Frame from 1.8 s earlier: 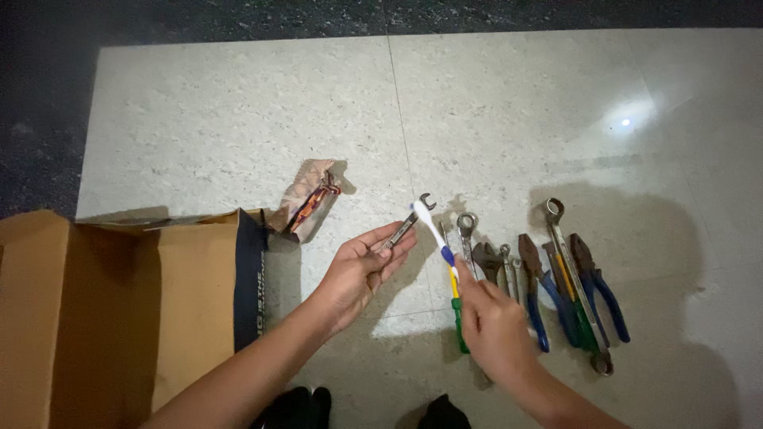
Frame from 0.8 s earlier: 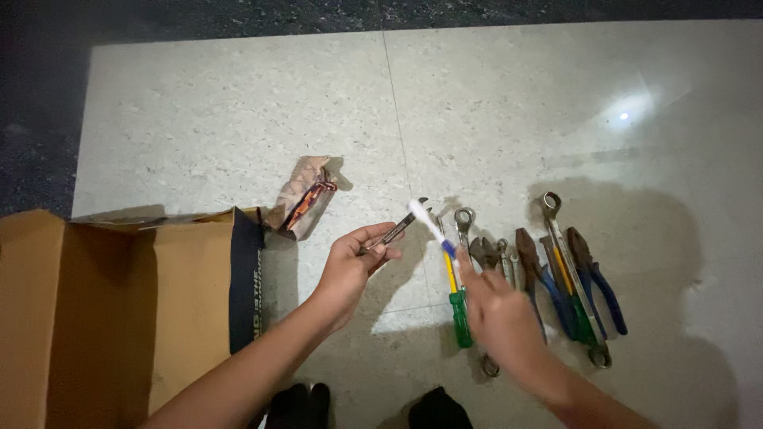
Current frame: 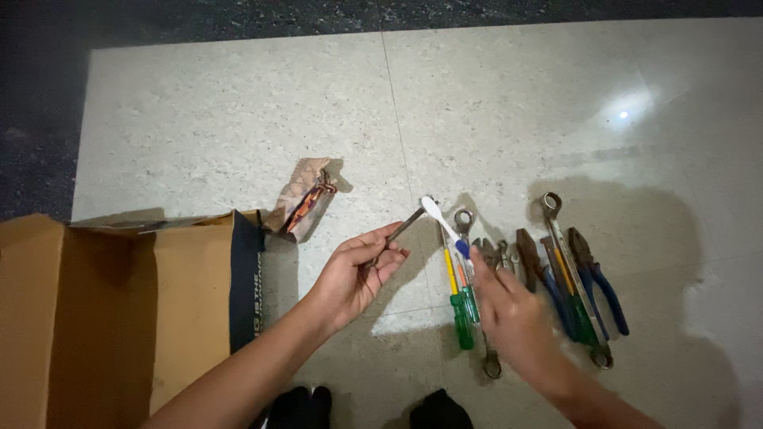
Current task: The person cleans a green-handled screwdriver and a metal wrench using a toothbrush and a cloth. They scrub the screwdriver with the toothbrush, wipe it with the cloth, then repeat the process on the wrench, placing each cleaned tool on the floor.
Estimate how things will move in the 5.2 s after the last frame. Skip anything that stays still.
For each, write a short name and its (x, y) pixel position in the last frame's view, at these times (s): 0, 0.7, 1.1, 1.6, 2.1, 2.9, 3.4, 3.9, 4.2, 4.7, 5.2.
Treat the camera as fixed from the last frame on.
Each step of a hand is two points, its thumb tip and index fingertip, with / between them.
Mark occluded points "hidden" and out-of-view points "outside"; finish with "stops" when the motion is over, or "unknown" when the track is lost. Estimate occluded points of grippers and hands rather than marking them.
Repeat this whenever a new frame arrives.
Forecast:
small metal open-end wrench: (402, 228) (386, 235) (386, 235) (376, 229) (381, 238) (397, 237) (396, 239) (394, 234) (401, 230) stops
white and blue toothbrush: (463, 248) (472, 248) (466, 251) (463, 254) (455, 256) (447, 254) (447, 254) (450, 257) (449, 245) (448, 250) (454, 239)
left hand: (379, 239)/(401, 228) (375, 241)/(397, 227) (383, 256)/(404, 229) (380, 223)/(395, 224) (384, 252)/(397, 235) (391, 260)/(404, 228) (393, 259)/(407, 228) (390, 255)/(405, 224) (392, 250)/(409, 221) (390, 243)/(406, 219) (388, 238)/(398, 224)
right hand: (477, 291)/(467, 258) (492, 285)/(485, 249) (486, 288)/(480, 253) (478, 289)/(471, 253) (474, 291)/(465, 254) (476, 285)/(457, 265) (474, 290)/(457, 257) (463, 301)/(461, 259) (458, 287)/(458, 251) (456, 291)/(456, 256) (465, 284)/(463, 243)

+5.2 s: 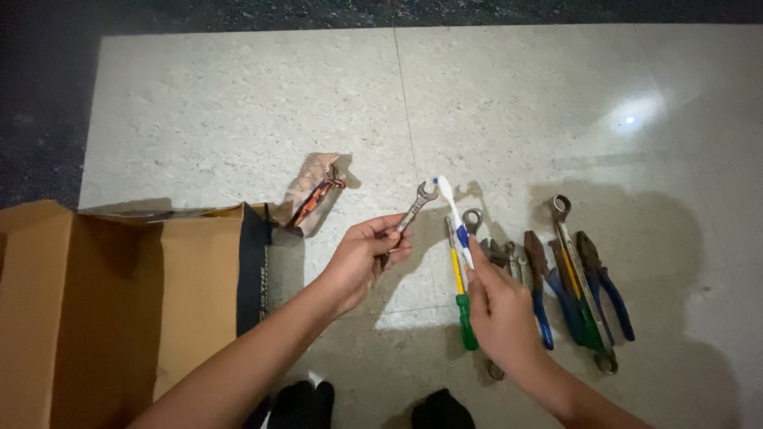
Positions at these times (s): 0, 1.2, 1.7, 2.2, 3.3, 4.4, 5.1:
small metal open-end wrench: (404, 222) (412, 222) (408, 220) (394, 221) (405, 231) (418, 213) (417, 215)
white and blue toothbrush: (463, 236) (456, 249) (452, 246) (437, 257) (463, 245) (455, 255) (456, 252)
left hand: (396, 233)/(406, 219) (401, 227)/(417, 235) (403, 224)/(416, 233) (390, 217)/(409, 229) (396, 237)/(402, 221) (392, 239)/(402, 216) (387, 241)/(397, 216)
right hand: (472, 282)/(472, 240) (460, 293)/(460, 253) (458, 290)/(458, 254) (453, 299)/(444, 259) (485, 285)/(477, 246) (484, 291)/(463, 261) (492, 283)/(466, 255)

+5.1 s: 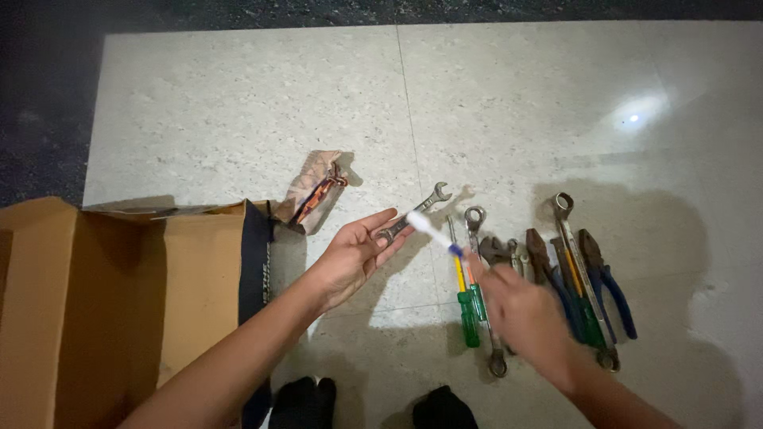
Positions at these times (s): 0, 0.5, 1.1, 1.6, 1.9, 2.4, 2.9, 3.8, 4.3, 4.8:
white and blue toothbrush: (455, 250) (475, 233) (442, 264) (431, 271) (470, 236) (463, 246) (446, 250) (442, 255) (475, 228) (474, 230)
left hand: (387, 239)/(396, 214) (385, 241)/(397, 218) (386, 248)/(399, 208) (390, 251)/(406, 215) (392, 241)/(403, 216) (387, 223)/(401, 214) (376, 210)/(400, 223) (383, 216)/(406, 219) stops
right hand: (491, 281)/(466, 254) (498, 272)/(485, 237) (476, 299)/(450, 266) (467, 309)/(441, 271) (497, 277)/(479, 239) (488, 289)/(469, 248) (474, 296)/(461, 256) (473, 286)/(448, 256) (498, 268)/(483, 233) (497, 276)/(481, 237)

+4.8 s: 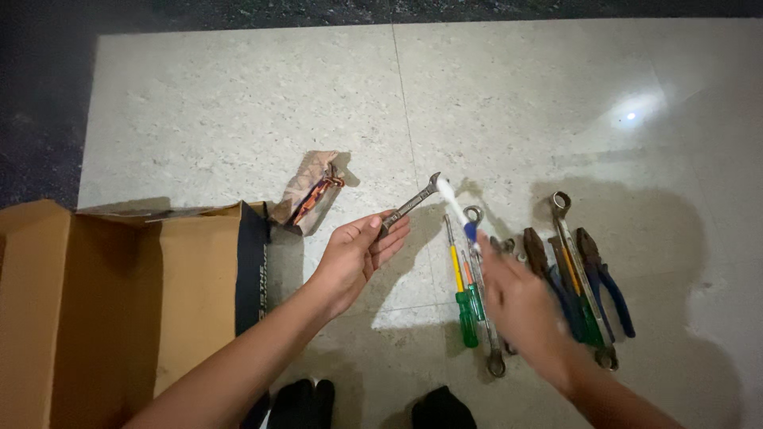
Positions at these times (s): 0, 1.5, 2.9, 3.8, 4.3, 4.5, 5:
small metal open-end wrench: (409, 207) (398, 203) (325, 212) (321, 220) (334, 224) (355, 227) (399, 229)
white and blue toothbrush: (471, 230) (445, 215) (391, 181) (383, 181) stops
pink patterned cloth: (311, 192) (311, 192) (311, 192) (332, 195) (353, 204) (408, 198) (478, 238)
left hand: (376, 216)/(400, 214) (380, 229)/(388, 214) (315, 241)/(324, 225) (309, 249)/(321, 234) (325, 246)/(334, 230) (344, 250)/(353, 234) (381, 246)/(394, 238)
right hand: (494, 276)/(478, 238) (453, 254)/(456, 221) (411, 227)/(400, 188) (345, 221)/(330, 208) (377, 209)/(368, 196) (425, 200)/(421, 184) (499, 209)/(473, 219)

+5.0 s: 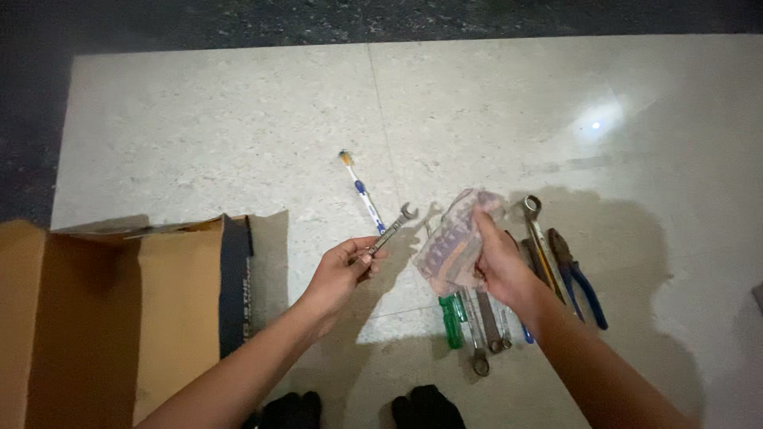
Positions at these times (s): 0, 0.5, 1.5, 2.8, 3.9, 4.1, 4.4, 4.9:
small metal open-end wrench: (384, 237) (423, 244) (414, 248) (420, 249) (422, 235) (418, 237) (413, 228) (424, 245)
pink patterned cloth: (458, 243) (489, 246) (438, 244) (448, 244) (439, 274) (439, 274) (439, 261) (429, 274)
left hand: (367, 255)/(379, 246) (409, 257)/(422, 244) (407, 256)/(420, 241) (409, 264)/(422, 246) (404, 258)/(418, 267) (412, 264)/(422, 277) (405, 250)/(411, 267) (437, 265)/(426, 283)
right hand: (478, 214)/(454, 226) (485, 238)/(503, 211) (467, 260)/(429, 233) (475, 270)/(447, 229) (449, 257)/(438, 250) (441, 251)/(433, 251) (440, 239)/(431, 241) (436, 230)/(414, 241)

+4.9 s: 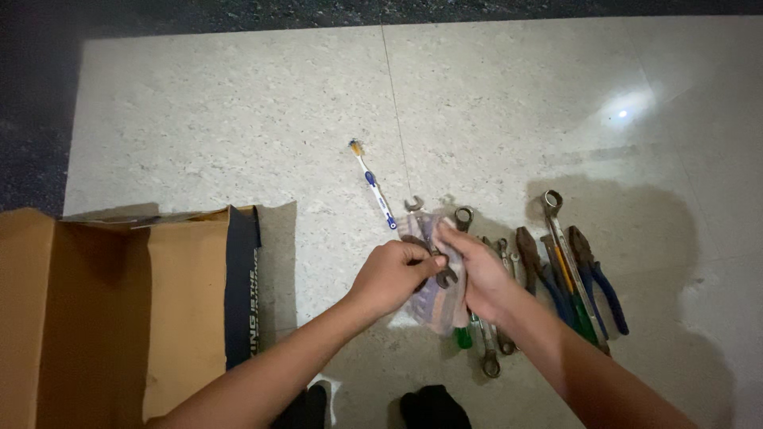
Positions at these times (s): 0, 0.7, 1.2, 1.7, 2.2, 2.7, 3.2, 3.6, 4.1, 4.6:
small metal open-end wrench: (429, 242) (432, 269) (434, 269) (416, 246) (429, 258) (407, 235) (425, 227) (435, 234) (429, 231) (420, 226)
pink patterned cloth: (434, 274) (450, 293) (456, 286) (469, 287) (458, 273) (477, 278) (482, 256) (470, 259) (454, 258) (478, 213)
left hand: (443, 263)/(431, 281) (410, 231)/(407, 235) (406, 233)/(403, 241) (389, 218)/(388, 224) (401, 222)/(399, 228) (370, 209)/(371, 215) (387, 234)/(389, 235) (404, 244)/(408, 246) (404, 239)/(409, 246) (397, 235)/(410, 229)
right hand: (443, 226)/(420, 237) (428, 258)/(423, 262) (424, 260)/(420, 265) (437, 260)/(430, 265) (419, 247)/(418, 257) (447, 250)/(444, 256) (468, 212)/(463, 219) (480, 216)/(473, 218) (466, 216)/(460, 218) (474, 229)/(486, 193)

